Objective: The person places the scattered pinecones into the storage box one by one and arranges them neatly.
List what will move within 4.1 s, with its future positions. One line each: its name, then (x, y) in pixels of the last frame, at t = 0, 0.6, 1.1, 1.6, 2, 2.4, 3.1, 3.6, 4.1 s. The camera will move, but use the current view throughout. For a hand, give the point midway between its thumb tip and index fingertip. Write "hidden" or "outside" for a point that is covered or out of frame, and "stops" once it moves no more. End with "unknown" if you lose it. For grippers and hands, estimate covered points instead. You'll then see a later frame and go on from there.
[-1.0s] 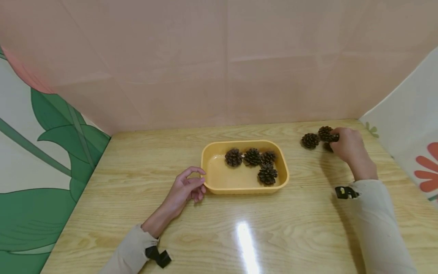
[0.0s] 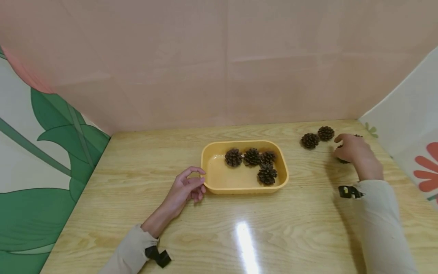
brown pinecone: (342, 154) (339, 144) (327, 139) (310, 138) (287, 144) (263, 150) (250, 168) stops
right hand: (345, 146) (341, 140) (327, 139) (308, 137) (288, 144) (266, 147) (252, 169) stops

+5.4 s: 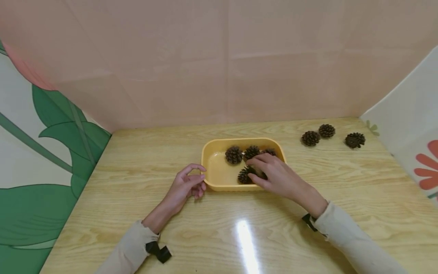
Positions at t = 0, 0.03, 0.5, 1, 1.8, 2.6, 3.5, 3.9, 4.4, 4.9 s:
right hand: (255, 170) (255, 170) (269, 159) (305, 135) (328, 128) (303, 137) (318, 139) stops

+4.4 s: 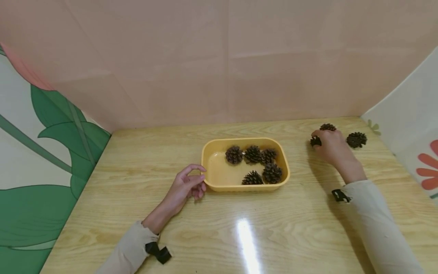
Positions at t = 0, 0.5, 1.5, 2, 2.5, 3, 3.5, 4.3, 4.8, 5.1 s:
brown pinecone: (315, 141) (317, 139) (313, 130) (303, 133) (285, 142) (267, 154) (258, 162) (259, 166) stops
right hand: (322, 140) (322, 140) (315, 129) (305, 133) (288, 143) (270, 155) (261, 162) (267, 164) (273, 157) (280, 152)

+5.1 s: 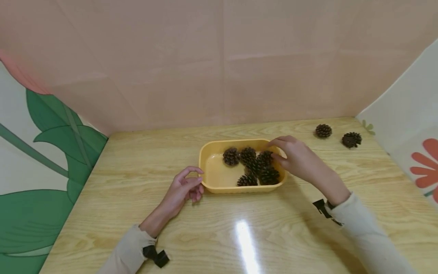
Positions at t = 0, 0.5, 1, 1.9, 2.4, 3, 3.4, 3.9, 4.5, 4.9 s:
brown pinecone: (323, 131) (323, 131) (323, 131) (323, 131) (317, 132) (321, 136) (319, 136) (317, 137) (313, 134) (311, 135)
right hand: (277, 152) (291, 137) (303, 128) (321, 126) (323, 131) (331, 135) (329, 135) (325, 135) (321, 133) (320, 134)

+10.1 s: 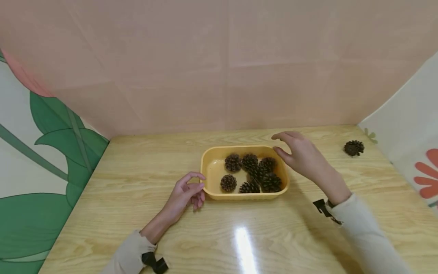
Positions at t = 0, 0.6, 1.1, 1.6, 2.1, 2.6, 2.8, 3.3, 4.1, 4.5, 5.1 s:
dark brown pinecone: (354, 148) (354, 148) (354, 148) (354, 148) (348, 148) (347, 148) (347, 149) (347, 145) (324, 138) (311, 139) (290, 144)
right hand: (280, 144) (317, 130) (338, 132) (351, 140) (353, 146) (352, 147) (351, 147) (349, 144) (329, 135) (316, 136) (297, 141)

